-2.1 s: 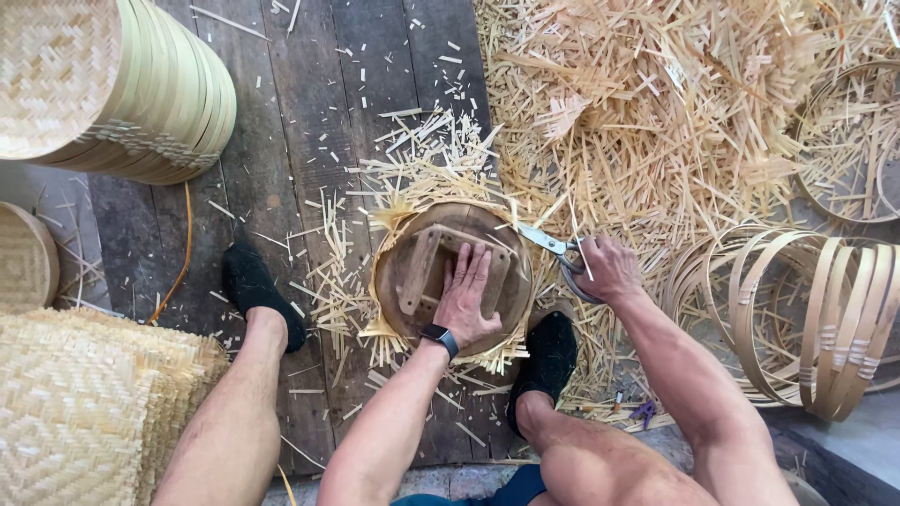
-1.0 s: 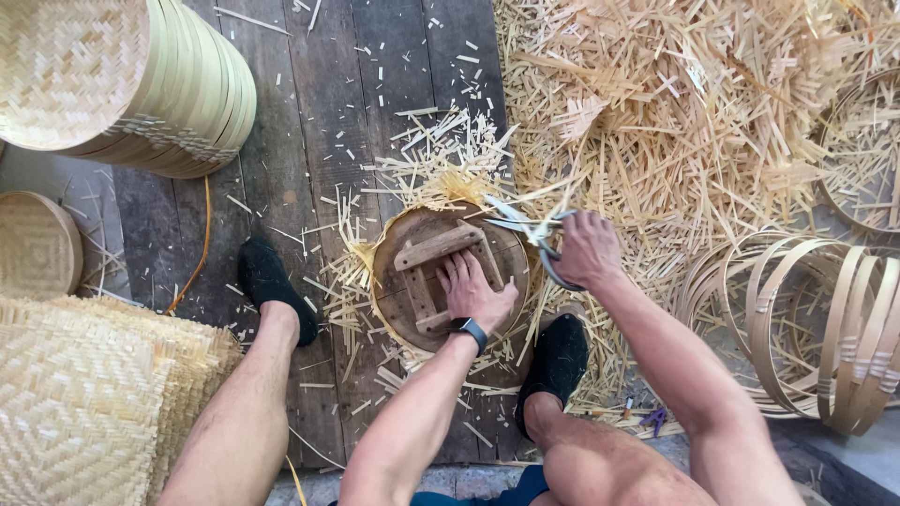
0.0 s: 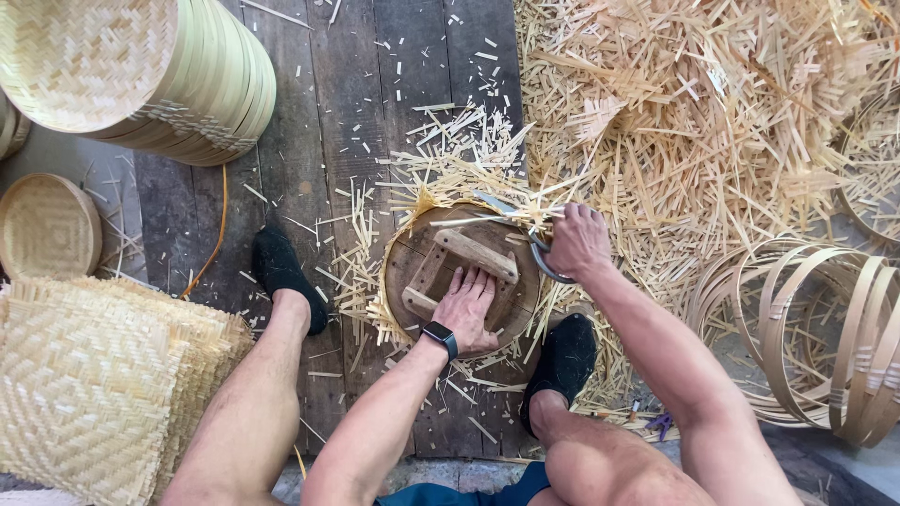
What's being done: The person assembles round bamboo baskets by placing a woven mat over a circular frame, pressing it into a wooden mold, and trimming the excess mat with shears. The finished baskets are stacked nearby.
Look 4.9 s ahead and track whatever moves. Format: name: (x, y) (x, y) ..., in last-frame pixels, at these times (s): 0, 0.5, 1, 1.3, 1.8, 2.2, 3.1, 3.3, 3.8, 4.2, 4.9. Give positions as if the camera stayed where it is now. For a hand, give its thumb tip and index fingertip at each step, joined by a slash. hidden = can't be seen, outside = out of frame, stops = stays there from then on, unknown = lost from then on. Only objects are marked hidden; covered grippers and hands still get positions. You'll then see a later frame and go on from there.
metal shears: (526, 229) (537, 238) (545, 234) (559, 256) (539, 243) (549, 256) (552, 252) (518, 242) (518, 243) (624, 220) (624, 222)
round wooden mold: (461, 280) (459, 278) (459, 272) (455, 288) (454, 287) (452, 286) (452, 291) (452, 295) stops
round woven bamboo basket: (461, 281) (459, 277) (458, 270) (454, 287) (454, 286) (452, 286) (453, 290) (453, 294) stops
left hand: (491, 341)/(489, 274) (469, 338)/(488, 281) (513, 273)/(462, 218) (502, 301)/(474, 234) (488, 324)/(490, 257) (494, 287)/(442, 259) (498, 327)/(468, 266) (495, 332)/(468, 268) (479, 344)/(478, 280) (459, 226)/(456, 232) (476, 220)/(466, 223)
right hand: (558, 243)/(574, 231) (541, 233)/(560, 211) (550, 235)/(569, 207) (552, 251)/(576, 228) (544, 247)/(559, 226) (556, 256)/(579, 234) (564, 259)/(580, 243) (536, 250)/(550, 222) (538, 252)/(552, 227) (612, 257)/(647, 243) (521, 282)/(525, 280)

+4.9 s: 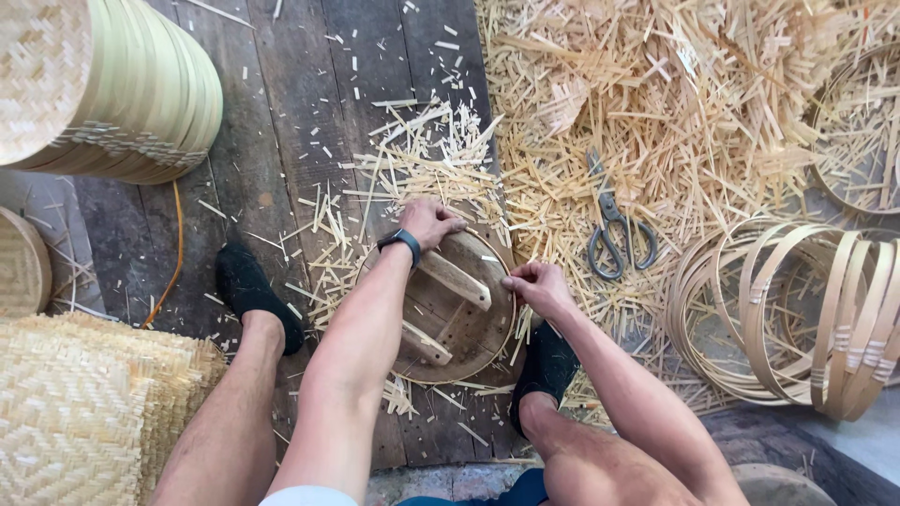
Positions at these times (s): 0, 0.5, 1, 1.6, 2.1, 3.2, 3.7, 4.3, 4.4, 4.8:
round wooden mold: (440, 302) (435, 297) (430, 291) (435, 253) (475, 240) hidden (416, 258) stops
round woven bamboo basket: (440, 302) (432, 301) (421, 298) (432, 258) (443, 235) (434, 267) (421, 196) outside outside outside
left hand: (458, 218)/(449, 222) (366, 272)/(360, 272) (360, 315)/(372, 331) (424, 328)/(422, 329) (435, 316)/(408, 283) (365, 208)/(344, 200) (424, 295)/(431, 264) (42, 125)/(44, 92) (47, 126)/(52, 99) (48, 122)/(29, 90)
right hand: (507, 282)/(511, 280) (537, 288)/(540, 282) (501, 302)/(507, 288) (508, 282)/(512, 280) (505, 238)/(467, 227) (558, 298)/(535, 299) (536, 305)/(538, 308) (537, 302)/(541, 300) stops

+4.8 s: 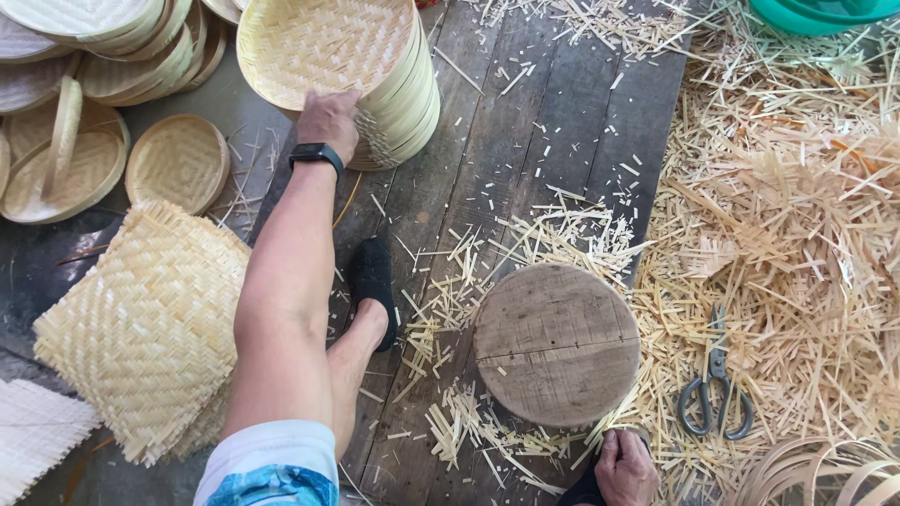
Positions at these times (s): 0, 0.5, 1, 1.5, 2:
round woven bamboo basket: (326, 39) (293, 94) (293, 94) (293, 94) hidden
square woven bamboo mat: (143, 326) (136, 319) (132, 317) (169, 301) (164, 294)
left hand: (351, 111)/(356, 89) (220, 381)/(172, 346) (179, 381)/(177, 387) (246, 339)/(243, 338) (226, 344)/(222, 355)
right hand: (607, 433)/(611, 436) (581, 397)/(566, 411) (571, 423)/(559, 422) (575, 422)/(563, 421) (576, 418)/(563, 416)

